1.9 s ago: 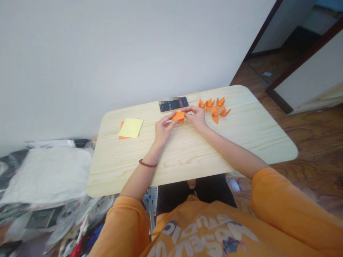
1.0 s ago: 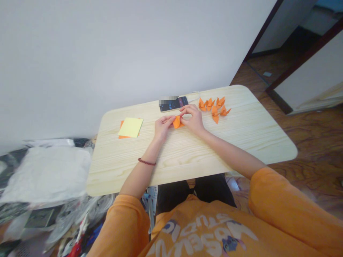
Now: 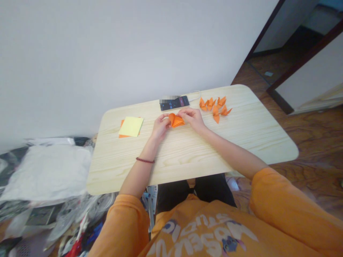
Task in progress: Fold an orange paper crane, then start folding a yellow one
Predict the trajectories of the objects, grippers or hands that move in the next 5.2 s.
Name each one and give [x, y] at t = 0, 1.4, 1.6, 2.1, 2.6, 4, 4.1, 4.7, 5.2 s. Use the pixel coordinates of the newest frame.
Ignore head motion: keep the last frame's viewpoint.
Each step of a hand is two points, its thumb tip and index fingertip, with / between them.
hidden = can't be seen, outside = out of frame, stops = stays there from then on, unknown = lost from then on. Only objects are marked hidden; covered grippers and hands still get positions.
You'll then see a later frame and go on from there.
left hand: [174, 119]/[170, 117] [173, 115]/[172, 116] [177, 117]/[173, 116] [177, 120]/[172, 116] [176, 120]/[171, 117] [181, 126]/[174, 119] [181, 126]/[174, 119] [178, 122]/[171, 119] [177, 121]/[168, 118]
right hand: [178, 114]/[178, 117] [177, 121]/[178, 117] stops

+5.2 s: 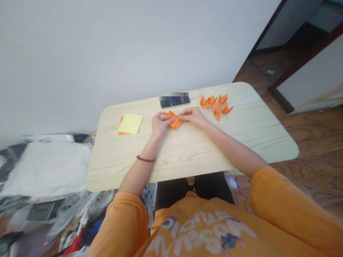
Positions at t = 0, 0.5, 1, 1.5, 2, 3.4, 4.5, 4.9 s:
left hand: [177, 118]/[168, 116] [178, 119]/[170, 116] [179, 121]/[172, 116] [180, 123]/[173, 117] [180, 121]/[173, 117] [181, 123]/[174, 118] stops

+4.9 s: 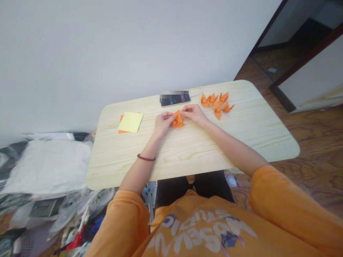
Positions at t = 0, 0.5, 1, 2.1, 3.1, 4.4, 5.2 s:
right hand: [177, 113]/[182, 114] [176, 115]/[179, 115] [175, 115]/[180, 116] [177, 118]/[181, 119] [178, 121]/[181, 121] [178, 118]/[181, 119] [179, 117]/[183, 118]

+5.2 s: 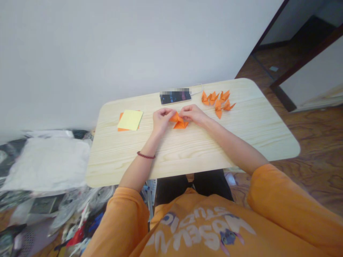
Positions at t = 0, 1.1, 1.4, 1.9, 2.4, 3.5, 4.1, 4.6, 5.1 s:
partly folded orange paper: [178, 121] [178, 121] [177, 121] [178, 123] [177, 123] [175, 122] [174, 120] [177, 110] [178, 113]
left hand: [176, 111]/[174, 112] [175, 111]/[174, 113] [175, 111]/[174, 112] [177, 115]/[174, 110] [177, 114]/[175, 112] [175, 114]/[173, 109] [172, 111]/[171, 109] [169, 110]/[166, 108] [176, 111]/[170, 110]
right hand: [179, 115]/[183, 117] [176, 118]/[180, 119] [176, 121]/[178, 120] [177, 122]/[179, 122] [176, 122]/[179, 122] [178, 119]/[178, 120] [178, 115]/[178, 116] [176, 113]/[178, 108] [177, 110]/[178, 111]

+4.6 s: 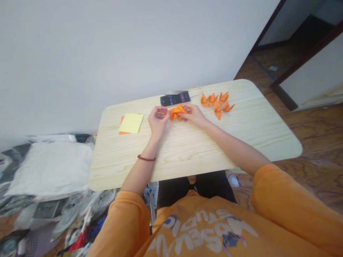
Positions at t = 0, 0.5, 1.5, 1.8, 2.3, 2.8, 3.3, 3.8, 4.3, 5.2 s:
partly folded orange paper: [177, 112] [178, 116] [180, 119] [180, 119] [181, 118] [177, 116] [180, 118] stops
left hand: [169, 112]/[166, 110] [176, 113]/[171, 112] [180, 121]/[176, 114] [180, 121]/[176, 115] [180, 120]/[175, 115] [177, 117]/[172, 113] [179, 119]/[175, 114] [181, 122]/[176, 116] [180, 121]/[176, 116] [179, 116]/[176, 114]

